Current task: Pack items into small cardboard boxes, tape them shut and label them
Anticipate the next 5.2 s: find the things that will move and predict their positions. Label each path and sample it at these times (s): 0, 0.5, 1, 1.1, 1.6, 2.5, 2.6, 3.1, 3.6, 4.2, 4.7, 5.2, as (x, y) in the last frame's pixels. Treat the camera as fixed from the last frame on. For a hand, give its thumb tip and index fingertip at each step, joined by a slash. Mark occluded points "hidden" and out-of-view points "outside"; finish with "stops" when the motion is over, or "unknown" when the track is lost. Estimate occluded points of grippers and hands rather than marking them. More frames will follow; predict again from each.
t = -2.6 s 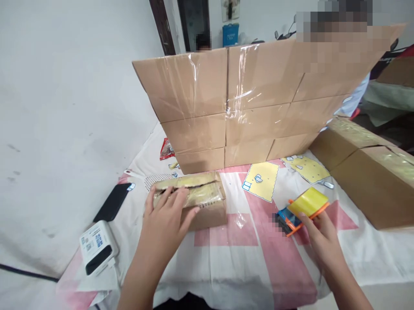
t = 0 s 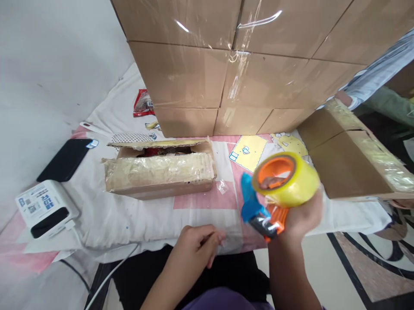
small cardboard box covered in yellowish tape: (162, 171) (162, 171) (162, 171) (162, 171) (162, 171) (167, 167) (169, 166) (165, 170) (166, 169) (170, 168) stops
small white and blue label sticker: hidden hidden hidden hidden hidden hidden hidden hidden hidden hidden (238, 198) (259, 240)
strip of clear tape: hidden hidden (288, 220) (284, 224) (247, 262) (182, 152) (182, 153) hidden hidden hidden hidden hidden
left hand: (223, 232)/(220, 256) (177, 213)/(177, 226) (168, 225)/(176, 235) (170, 232)/(179, 241) (154, 226)/(159, 229) (172, 188)/(176, 166) (175, 186)/(179, 172) (177, 191)/(186, 181) (200, 199)/(204, 184) (199, 208)/(208, 206) (233, 213)/(235, 203) (250, 243)/(253, 226)

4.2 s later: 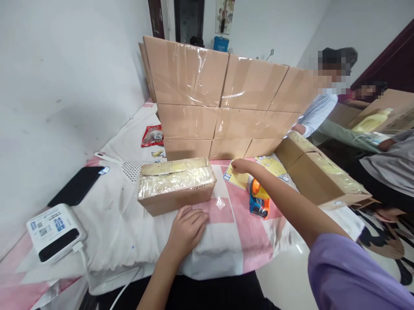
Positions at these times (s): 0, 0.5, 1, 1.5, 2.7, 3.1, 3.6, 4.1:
small cardboard box covered in yellowish tape: (177, 186) (177, 186) (177, 186) (177, 186) (177, 186) (177, 186) (177, 186) (139, 203)
small white and blue label sticker: hidden (232, 199) (249, 226) (255, 257) (271, 284) (293, 222) (273, 210) (206, 216)
white sticker backing paper: hidden hidden hidden (248, 259) (219, 270) (254, 186) hidden hidden
left hand: (201, 220)/(209, 217) (230, 214)/(231, 204) (244, 233)/(244, 217) (247, 259)/(255, 261) (209, 277)/(212, 276) (256, 190)/(254, 191) (249, 174)/(242, 170) (148, 205)/(148, 190)
right hand: (230, 171)/(232, 170) (233, 199)/(240, 208) (251, 222)/(257, 234) (267, 261)/(265, 264) (277, 284)/(271, 291) (301, 225)/(292, 230) (280, 212)/(275, 218) (206, 212)/(206, 214)

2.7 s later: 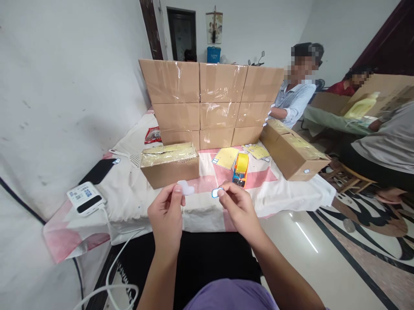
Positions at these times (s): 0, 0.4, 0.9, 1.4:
small cardboard box covered in yellowish tape: (170, 164) (170, 164) (170, 164) (141, 171)
small white and blue label sticker: (216, 193) (243, 169) (234, 167) (190, 179)
white sticker backing paper: (186, 188) (230, 159) hidden hidden
left hand: (177, 186)/(183, 193) (231, 162)/(231, 164) (230, 154)/(225, 152) (145, 162)/(145, 155)
right hand: (218, 190)/(218, 199) (246, 168)/(245, 176) (237, 166)/(238, 173) (189, 175)/(191, 179)

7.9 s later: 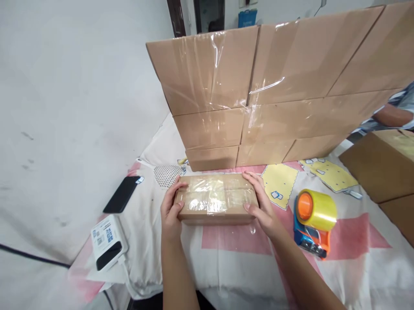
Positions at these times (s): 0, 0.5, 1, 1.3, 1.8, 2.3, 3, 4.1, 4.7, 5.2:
orange and blue tape dispenser with yellow roll: (314, 221) (314, 221) (314, 221) (314, 221) (314, 221) (314, 221) (312, 224) (297, 210) (289, 211) (264, 227)
small brown cardboard box with tape patches: (215, 198) (219, 199) (219, 207) (218, 212) (216, 212) (218, 206) (224, 205) (221, 202) stops
left hand: (182, 202)/(184, 186) (193, 203)/(200, 200) (200, 210)/(202, 197) (201, 215)/(202, 200) (201, 212)/(202, 198) (202, 208)/(203, 198) (201, 204)/(204, 196) (322, 307)/(322, 295) (290, 249)/(277, 228) (264, 256)/(261, 251)
right hand: (245, 203)/(243, 177) (248, 205)/(243, 177) (247, 201)/(245, 181) (247, 203)/(245, 182) (247, 199)/(245, 180) (245, 198)/(241, 178) (321, 212)/(316, 217) (316, 201)/(298, 196) (305, 199)/(294, 200) (280, 212)/(273, 231)

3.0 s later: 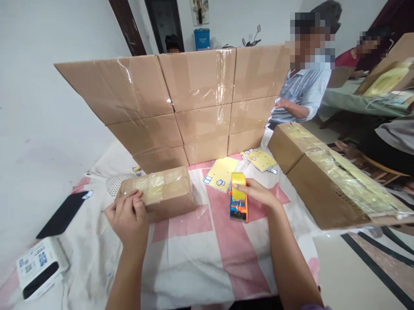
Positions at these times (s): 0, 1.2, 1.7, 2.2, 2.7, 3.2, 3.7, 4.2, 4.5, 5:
orange and blue tape dispenser with yellow roll: (238, 196) (230, 189) (221, 191) (201, 208) (201, 207) (200, 206) (206, 206) (212, 199) stops
left hand: (136, 198)/(143, 192) (246, 256)/(251, 249) (211, 217)/(208, 205) (198, 230)/(200, 227) (196, 231)/(197, 229) (197, 236)/(197, 231) (209, 244)/(209, 240) (208, 250)/(206, 245) (210, 251)/(208, 246) (207, 247)/(204, 245)
right hand: (233, 185)/(234, 190) (232, 178)/(227, 178) (222, 177)/(217, 180) (202, 191)/(201, 207) unknown

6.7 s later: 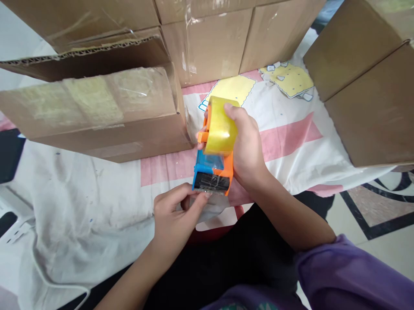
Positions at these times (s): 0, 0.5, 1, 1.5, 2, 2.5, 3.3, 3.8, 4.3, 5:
orange and blue tape dispenser with yellow roll: (217, 145) (217, 142) (218, 142) (216, 144) (229, 132) (244, 118) (244, 124) stops
small brown cardboard box with tape patches: (98, 105) (98, 105) (98, 105) (98, 105) (98, 105) (98, 105) (98, 105) (98, 105) (85, 121) (89, 124)
strip of clear tape: (215, 203) (216, 204) (217, 203) (215, 206) (212, 197) (205, 179) (196, 174) (176, 169) hidden (49, 95)
left hand: (202, 191)/(199, 207) (210, 192)/(200, 207) (214, 194)/(206, 202) (211, 193)/(202, 206) (203, 186)/(208, 195) (198, 183)/(201, 176) (187, 177)/(188, 170) (169, 175)/(158, 157) (70, 115)/(27, 62) (83, 133)/(25, 89)
right hand: (226, 95)/(207, 120) (230, 92)/(213, 120) (228, 92)/(214, 118) (228, 93)/(212, 120) (255, 72)/(235, 110) (242, 94)/(254, 86) (211, 158)/(213, 163) (191, 164)/(195, 179) unknown

